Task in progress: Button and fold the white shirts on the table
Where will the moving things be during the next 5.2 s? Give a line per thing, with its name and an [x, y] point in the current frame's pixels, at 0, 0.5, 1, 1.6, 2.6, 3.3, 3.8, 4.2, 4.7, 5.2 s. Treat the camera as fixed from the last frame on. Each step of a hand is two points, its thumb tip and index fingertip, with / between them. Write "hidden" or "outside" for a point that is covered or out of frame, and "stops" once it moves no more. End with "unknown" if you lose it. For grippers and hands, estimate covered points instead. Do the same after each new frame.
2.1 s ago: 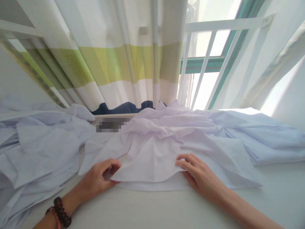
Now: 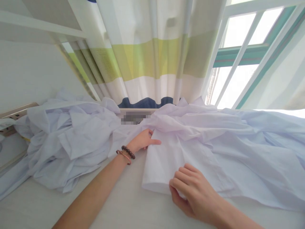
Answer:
white button-up shirt: [192, 144] [192, 144] [192, 145] [191, 145] [200, 144] [205, 143] [201, 144] [203, 147] stops
left hand: [161, 142]/[154, 137] [157, 134]/[155, 137] [158, 140]/[153, 135] [170, 147]/[170, 141] [204, 156]/[204, 140] [199, 158]/[203, 146] [203, 176]/[198, 169] [211, 189]/[207, 188] [218, 209]/[215, 210] [186, 207]/[186, 195]
right hand: [175, 186]/[178, 197] [178, 196]/[181, 209] [179, 201]/[183, 212] [199, 160]/[199, 166] [243, 158]/[243, 144] [253, 162]/[243, 155] [236, 171]/[232, 173] [239, 168]/[237, 172] [233, 178]/[230, 177] [230, 189]/[223, 184]

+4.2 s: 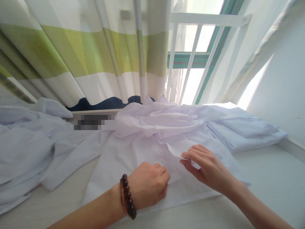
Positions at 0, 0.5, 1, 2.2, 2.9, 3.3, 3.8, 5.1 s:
left hand: [165, 186]/[163, 186] [170, 205]/[168, 206] [140, 215]/[139, 202] [106, 214]/[106, 222] [156, 178]/[162, 159] [179, 171]/[182, 155] [179, 162]/[183, 164] [170, 182]/[170, 182]
right hand: [184, 161]/[183, 164] [181, 171]/[180, 170] [181, 180]/[175, 177] [175, 180]/[174, 182] [181, 200]/[173, 197] [196, 153]/[192, 142] [213, 159]/[204, 150] [239, 172]/[241, 168]

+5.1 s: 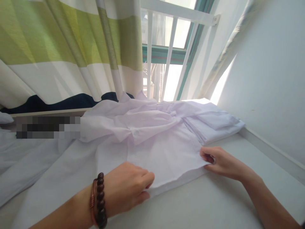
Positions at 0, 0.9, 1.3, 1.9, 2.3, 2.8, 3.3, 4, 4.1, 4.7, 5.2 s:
white button-up shirt: [132, 148] [131, 149] [132, 147] [132, 147] [132, 148] [132, 148] [132, 149] [132, 153] [132, 153] [131, 157] [130, 157]
left hand: [144, 190]/[144, 190] [137, 192]/[140, 200] [139, 202]/[151, 205] [145, 201]/[154, 193] [136, 201]/[135, 193] [124, 204]/[142, 194] [132, 214]/[143, 212] [153, 213]/[166, 170] [155, 191]/[163, 162] [171, 192]/[170, 171] [166, 193]/[172, 168]
right hand: [210, 165]/[212, 162] [214, 165]/[213, 165] [200, 158]/[213, 165] [206, 154]/[215, 162] [205, 153]/[216, 160] [204, 153]/[211, 159] [201, 159]/[211, 161] [209, 162]/[218, 169] [206, 156]/[215, 164] [191, 140]/[193, 145] [192, 142]/[200, 148]

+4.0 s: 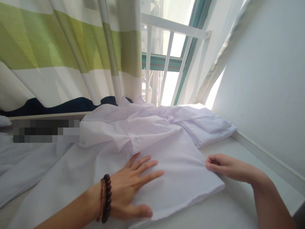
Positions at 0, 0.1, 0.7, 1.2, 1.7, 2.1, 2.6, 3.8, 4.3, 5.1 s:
white button-up shirt: [131, 156] [131, 156] [130, 160] [129, 160] [128, 161] [129, 158] [128, 159] [133, 160] [133, 160] [134, 162]
left hand: [151, 214]/[163, 172] [153, 192]/[161, 164] [168, 194]/[168, 173] [163, 194]/[169, 170] [184, 196]/[186, 181] [178, 190]/[187, 170] [204, 211]/[190, 189] [209, 204]/[205, 200] [174, 191]/[177, 165] [147, 151]/[144, 136]
right hand: [204, 164]/[213, 171] [201, 158]/[210, 166] [188, 144]/[190, 148] [188, 145]/[196, 151] [189, 150]/[197, 156] [180, 140]/[179, 141] [180, 138]/[186, 145] [186, 136]/[183, 131] [179, 148]/[178, 135] [166, 152]/[162, 137]

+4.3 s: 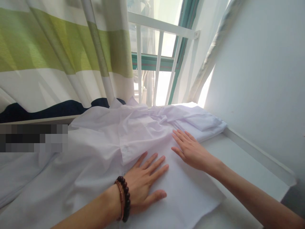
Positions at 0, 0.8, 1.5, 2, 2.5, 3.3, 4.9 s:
white button-up shirt: [124, 163] [125, 165] [127, 163] [130, 165] [129, 165] [126, 162] [128, 162]
left hand: [166, 192]/[169, 165] [139, 153]/[136, 138] [120, 133]/[115, 126] [119, 135]/[115, 128] [125, 131]/[122, 124] unknown
right hand: [172, 148]/[171, 135] [158, 153]/[154, 138] [131, 133]/[137, 122] unknown

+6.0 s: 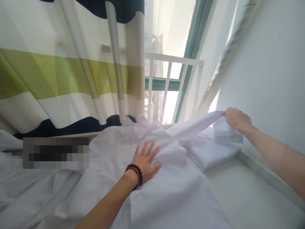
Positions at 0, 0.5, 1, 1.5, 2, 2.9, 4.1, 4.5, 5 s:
white button-up shirt: [138, 178] [138, 174] [137, 175] [134, 185] [135, 185] [129, 194] [130, 185] [131, 179] [130, 182]
left hand: [159, 163]/[159, 147] [158, 157]/[155, 146] [151, 149]/[151, 146] [146, 162]/[149, 159] [132, 153]/[139, 157] [120, 174]/[128, 155] unknown

